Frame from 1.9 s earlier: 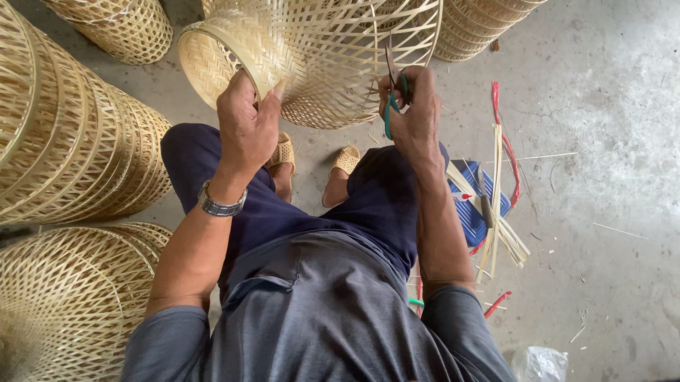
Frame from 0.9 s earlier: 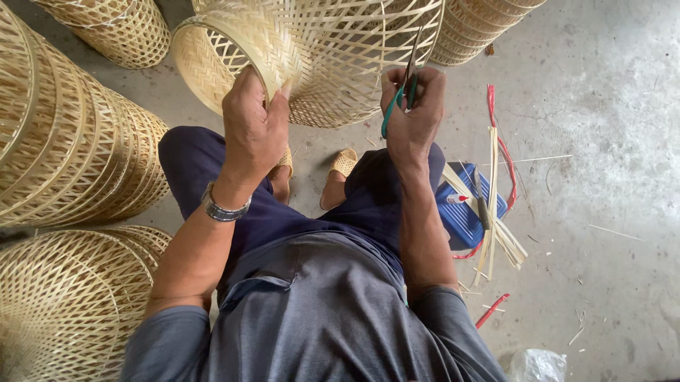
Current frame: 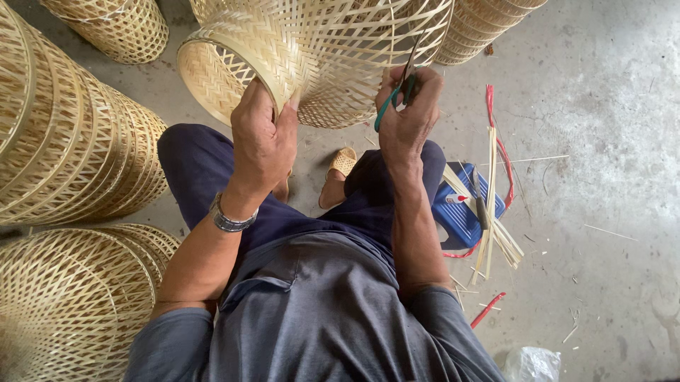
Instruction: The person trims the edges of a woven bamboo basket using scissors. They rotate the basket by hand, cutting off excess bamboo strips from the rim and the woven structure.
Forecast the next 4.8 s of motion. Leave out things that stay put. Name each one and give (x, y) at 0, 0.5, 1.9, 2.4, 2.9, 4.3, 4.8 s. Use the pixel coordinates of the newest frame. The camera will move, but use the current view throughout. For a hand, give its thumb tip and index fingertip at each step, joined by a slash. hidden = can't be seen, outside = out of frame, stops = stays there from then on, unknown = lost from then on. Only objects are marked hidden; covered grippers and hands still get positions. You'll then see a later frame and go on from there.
woven bamboo basket with narrow neck: (319, 57) (329, 57) hidden (339, 56) (346, 62) (332, 48) (319, 45)
green-handled scissors: (402, 85) (398, 87) (478, 90) (399, 105) (402, 111) (443, 97) (408, 120)
right hand: (387, 77)/(406, 74) (388, 82)/(409, 74) (437, 96)/(452, 91) (452, 106)/(381, 67) (441, 101)/(389, 92) (436, 101)/(426, 77) (396, 117)/(393, 112)

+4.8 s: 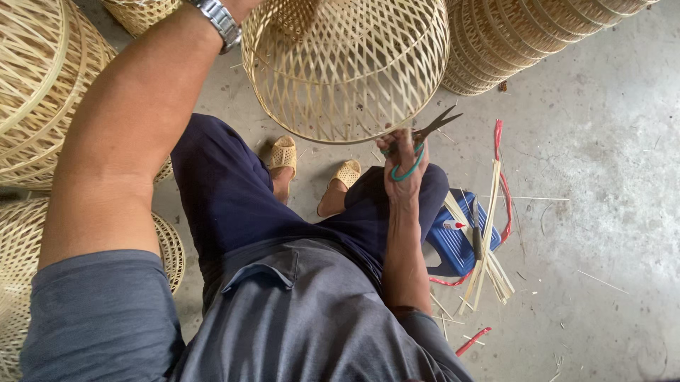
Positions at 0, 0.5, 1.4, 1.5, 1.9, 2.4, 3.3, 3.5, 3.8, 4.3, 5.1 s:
woven bamboo basket with narrow neck: (344, 55) (357, 66) outside outside outside (361, 39) (351, 62) (335, 75) (322, 78) (307, 77) (360, 85)
green-handled scissors: (416, 140) (423, 133) (424, 189) (424, 188) (424, 186) (477, 108) (455, 155) (453, 213) (425, 261) (447, 230) (449, 234)
right hand: (406, 135)/(403, 131) (401, 129)/(413, 118) (420, 184)/(414, 185) (420, 185)/(414, 185) (417, 181)/(415, 182) (481, 109)/(461, 108) (440, 145)/(444, 150) (440, 212)/(450, 218) (411, 256)/(416, 264) (443, 230)/(453, 231) (464, 219)/(481, 220)

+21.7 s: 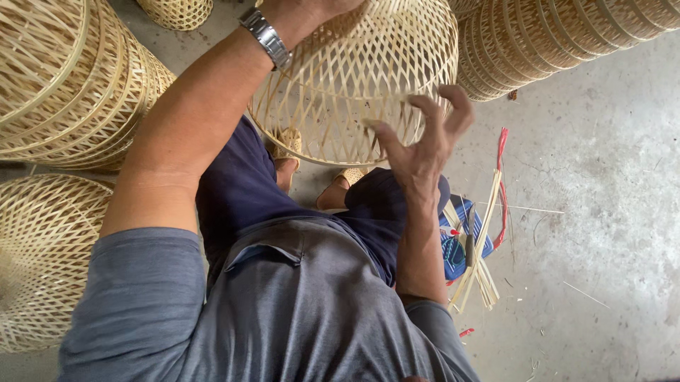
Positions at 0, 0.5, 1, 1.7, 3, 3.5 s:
woven bamboo basket with narrow neck: hidden (365, 72) (412, 66) (406, 74) (386, 66) (373, 73)
right hand: (367, 126)/(411, 104) (430, 138)/(433, 122) (435, 145)/(431, 128) (444, 137)/(445, 121) (430, 135)/(441, 126) (430, 140)/(412, 136)

